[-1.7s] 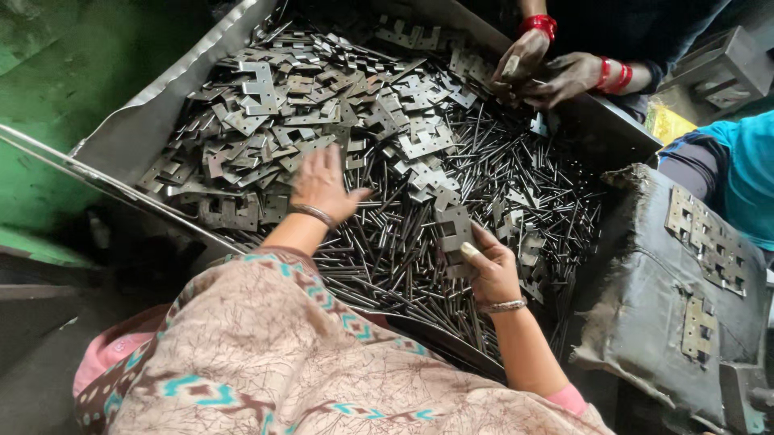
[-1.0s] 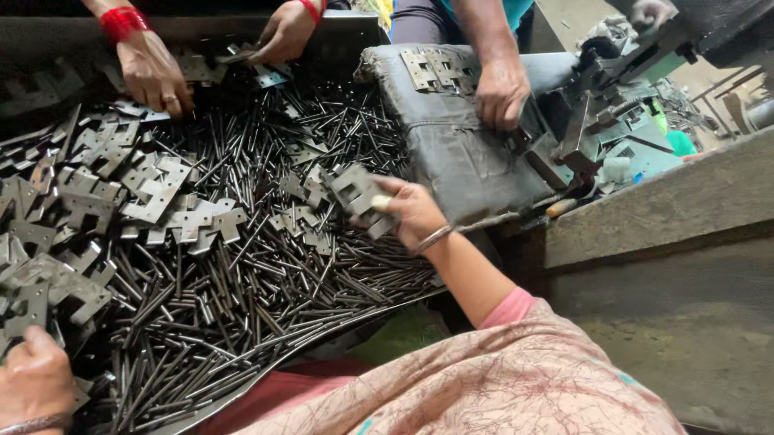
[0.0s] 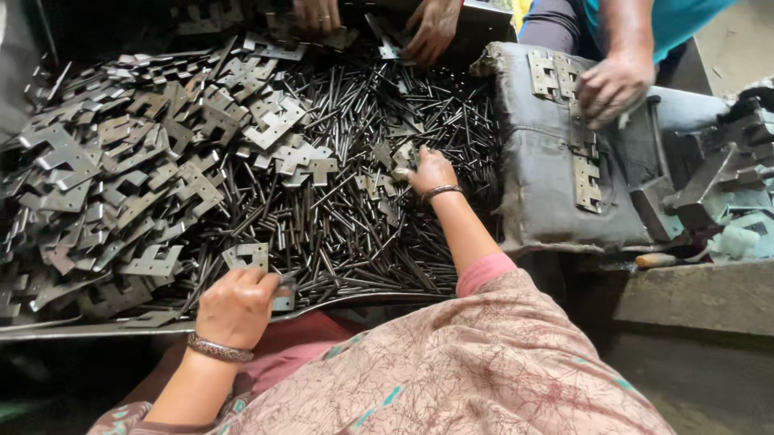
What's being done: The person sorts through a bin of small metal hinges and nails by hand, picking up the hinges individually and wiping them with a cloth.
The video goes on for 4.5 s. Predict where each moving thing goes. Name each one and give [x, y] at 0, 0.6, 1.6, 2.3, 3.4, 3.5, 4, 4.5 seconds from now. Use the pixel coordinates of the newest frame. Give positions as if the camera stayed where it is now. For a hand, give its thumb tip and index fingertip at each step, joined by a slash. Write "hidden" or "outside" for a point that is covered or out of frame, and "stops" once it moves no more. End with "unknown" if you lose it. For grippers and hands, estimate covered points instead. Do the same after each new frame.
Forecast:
notched steel hinge: [281, 294] [116, 246] [316, 227] [609, 172] [609, 172] [609, 172] [609, 172] hidden
steel hinge leaf: [404, 160] [360, 169] hidden hidden hidden hidden hidden hidden
notched steel hinge: hidden hidden [429, 173] [429, 173] [367, 185] [350, 197] [313, 214] [290, 288]
steel hinge leaf: hidden hidden hidden [282, 279] [301, 201] [301, 200] [191, 274] [307, 248]
left hand: [275, 284]/[269, 285] [103, 225]/[122, 222] [298, 249]/[307, 233] [284, 254]/[283, 248] [292, 214]/[289, 210] [288, 216]/[283, 211] [191, 248]/[195, 238] [299, 237]/[319, 232]
right hand: [402, 174]/[419, 151] [364, 186]/[364, 158] [341, 238]/[331, 205] [486, 152]/[493, 133] [383, 172]/[378, 154] [365, 174]/[362, 164] [353, 199]/[344, 170] [333, 279]/[302, 251]

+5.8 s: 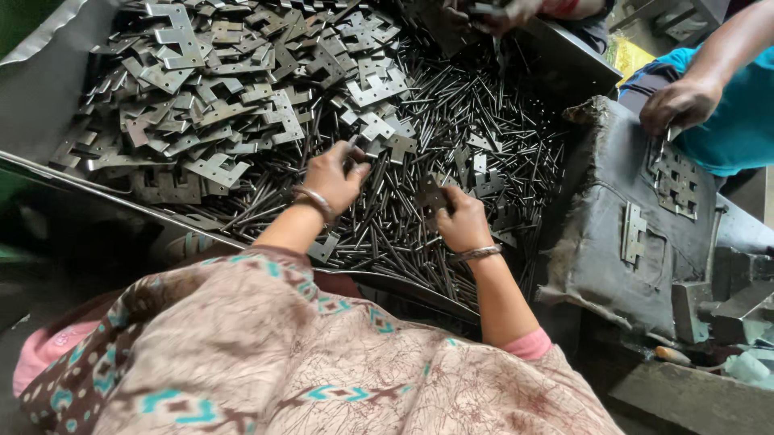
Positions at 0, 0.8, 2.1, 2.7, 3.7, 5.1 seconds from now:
steel hinge leaf: [353, 155] [367, 209] hidden hidden hidden hidden
notched steel hinge: [433, 196] [383, 234] hidden hidden hidden hidden
steel hinge leaf: hidden hidden [289, 202] [323, 223] stops
left hand: [364, 171]/[360, 156] [366, 196]/[386, 202] [283, 187]/[296, 165] [322, 237]/[310, 217] [311, 230]/[315, 216] [335, 207]/[350, 183]
right hand: [442, 207]/[443, 186] [386, 238]/[377, 200] [516, 222]/[535, 178] [508, 205]/[522, 178] [512, 214]/[517, 198] [430, 193]/[423, 171]

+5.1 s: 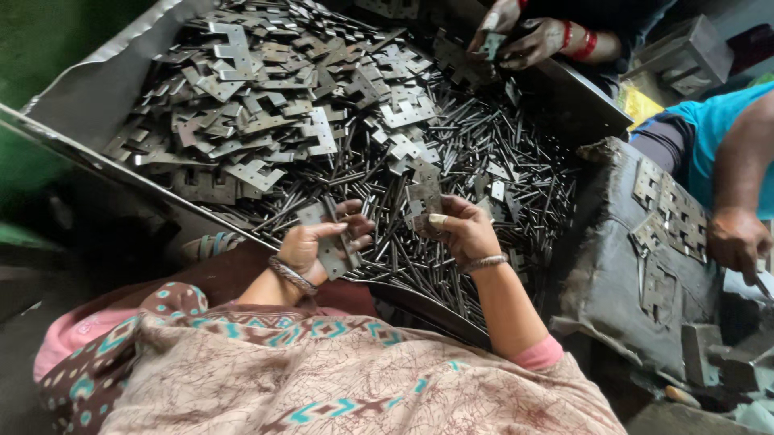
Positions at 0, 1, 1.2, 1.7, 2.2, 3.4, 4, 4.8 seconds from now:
notched steel hinge: [424, 199] [554, 226] [608, 233] [620, 259] [631, 285] stops
steel hinge leaf: hidden hidden [326, 218] [309, 234] [328, 235] hidden hidden hidden
notched steel hinge: hidden [409, 210] [409, 210] [409, 210] [409, 236] [359, 239] [654, 295] [654, 295]
left hand: [342, 225]/[357, 203] [313, 215]/[294, 209] [310, 186]/[320, 195] [307, 246]/[296, 232] [320, 246]/[320, 238] [342, 191]/[369, 201] [324, 176]/[319, 152] [308, 165]/[297, 147]
right hand: [433, 217]/[427, 196] [557, 245]/[562, 218] [597, 259]/[621, 235] [560, 252]/[574, 238] [433, 220]/[431, 197] [374, 245]/[359, 191] [696, 319]/[714, 308] [482, 244]/[481, 227]

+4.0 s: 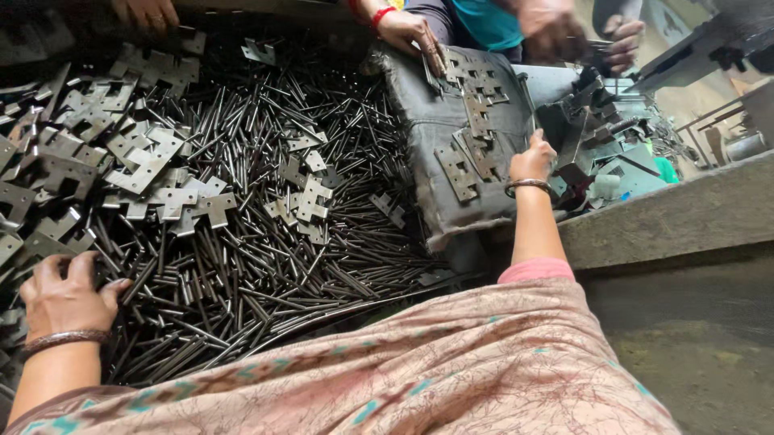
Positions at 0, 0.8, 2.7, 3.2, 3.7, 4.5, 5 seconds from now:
notched steel hinge: hidden [6, 282] [273, 248] [444, 140] [462, 151] [488, 165] [488, 165]
left hand: [120, 284]/[88, 267] [22, 330]/outside outside [145, 359]/[144, 330] [163, 336]/[161, 308] [167, 307]/[147, 278] [243, 312]/[221, 311]
right hand: [523, 150]/[528, 132] [329, 220]/[314, 208] [288, 247]/[271, 228] [443, 155]/[447, 126] [466, 160]/[469, 132] [320, 189]/[331, 164] [317, 192]/[322, 173]

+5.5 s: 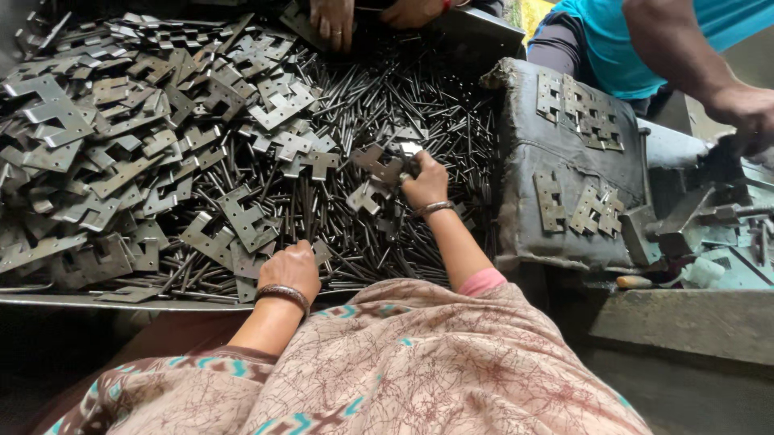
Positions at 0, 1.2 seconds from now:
steel hinge leaf: [318, 253] [177, 251]
steel hinge leaf: [379, 164] [306, 196]
left hand: [302, 266]/[299, 257] [181, 230]/[177, 218]
right hand: [403, 177]/[411, 162] [359, 209]/[326, 184]

